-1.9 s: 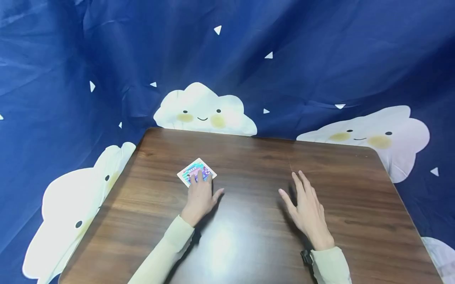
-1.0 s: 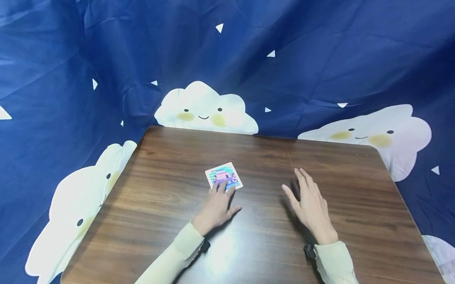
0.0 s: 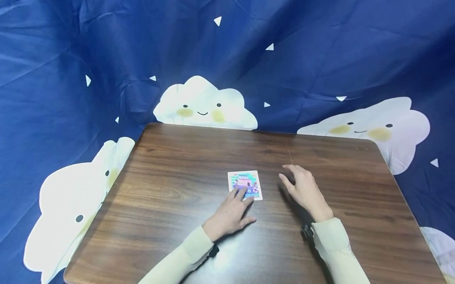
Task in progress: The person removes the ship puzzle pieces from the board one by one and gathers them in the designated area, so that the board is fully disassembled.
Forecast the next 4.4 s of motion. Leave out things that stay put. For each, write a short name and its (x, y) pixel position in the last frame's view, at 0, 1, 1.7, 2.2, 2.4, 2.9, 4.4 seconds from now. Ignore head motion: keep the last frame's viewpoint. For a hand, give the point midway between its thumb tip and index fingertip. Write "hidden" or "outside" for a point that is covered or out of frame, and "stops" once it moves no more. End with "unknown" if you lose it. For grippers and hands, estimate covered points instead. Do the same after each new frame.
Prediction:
square ship puzzle board: (245, 185) (256, 193) stops
teal and white corner puzzle piece: (235, 177) (235, 177) (250, 182) (252, 183) (256, 179) (270, 171) (282, 179)
left hand: (259, 207) (268, 218) stops
right hand: (286, 170) (260, 181) (256, 183) (260, 184) (263, 181) (276, 174) (290, 178)

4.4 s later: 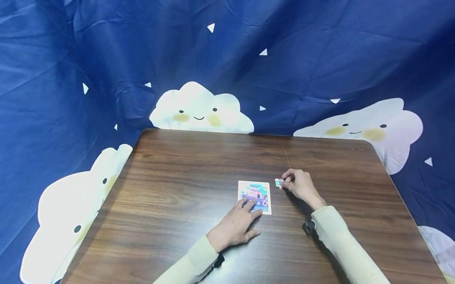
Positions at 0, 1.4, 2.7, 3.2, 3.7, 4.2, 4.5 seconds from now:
right hand: (287, 180) (266, 183) (255, 189) (254, 189) (253, 189) (256, 186) (258, 183)

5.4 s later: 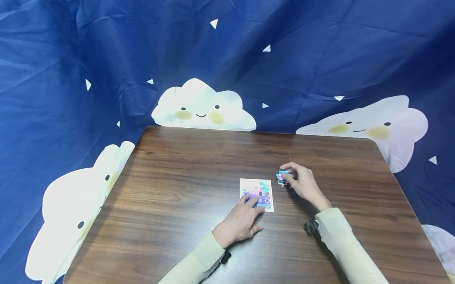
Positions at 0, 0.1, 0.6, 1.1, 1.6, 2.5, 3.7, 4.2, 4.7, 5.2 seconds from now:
blue and pink edge puzzle piece: (284, 174) (286, 174) (294, 175) (296, 178) (296, 180) hidden (297, 181) stops
right hand: (286, 171) (289, 172) (298, 175) (300, 176) (301, 177) (289, 175) (270, 188) stops

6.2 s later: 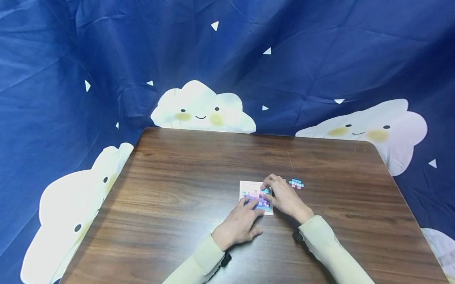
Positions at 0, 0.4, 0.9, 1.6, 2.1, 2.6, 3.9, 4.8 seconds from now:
turquoise and yellow corner puzzle piece: (266, 190) (267, 187) (279, 182) (309, 182) stops
right hand: (268, 193) (269, 188) (283, 180) (312, 179) (314, 183) (313, 183) (263, 185) (257, 192)

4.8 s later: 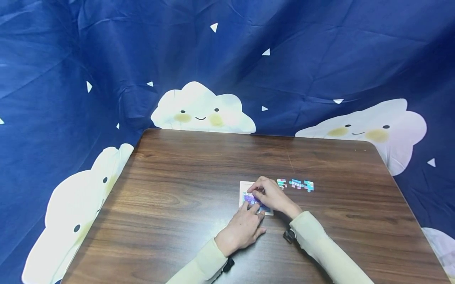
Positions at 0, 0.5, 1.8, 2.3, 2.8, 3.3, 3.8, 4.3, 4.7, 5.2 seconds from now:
purple and blue edge puzzle piece: (247, 196) (248, 197) (251, 193) (265, 188) (277, 189) (283, 196) (284, 198) (284, 198) (283, 199) hidden
right hand: (257, 192) (256, 192) (259, 189) (272, 184) (285, 188) (290, 193) (289, 196) (289, 195) (288, 194) (275, 188)

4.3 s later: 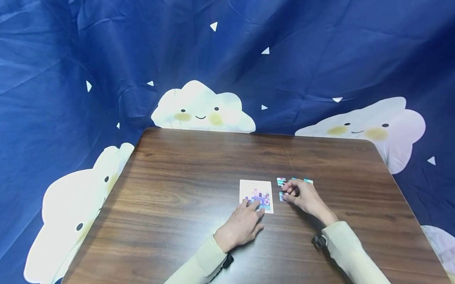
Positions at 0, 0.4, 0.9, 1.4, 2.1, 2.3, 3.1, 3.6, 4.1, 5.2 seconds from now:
pink and purple center puzzle piece: (256, 196) (256, 196) (256, 196) (256, 196) (256, 195) (256, 196) (256, 195) (258, 193) (262, 192) (288, 191)
right hand: (288, 193) (288, 192) (275, 186) (266, 188) (263, 192) (263, 192) (263, 191) (260, 191) (265, 190) (288, 186)

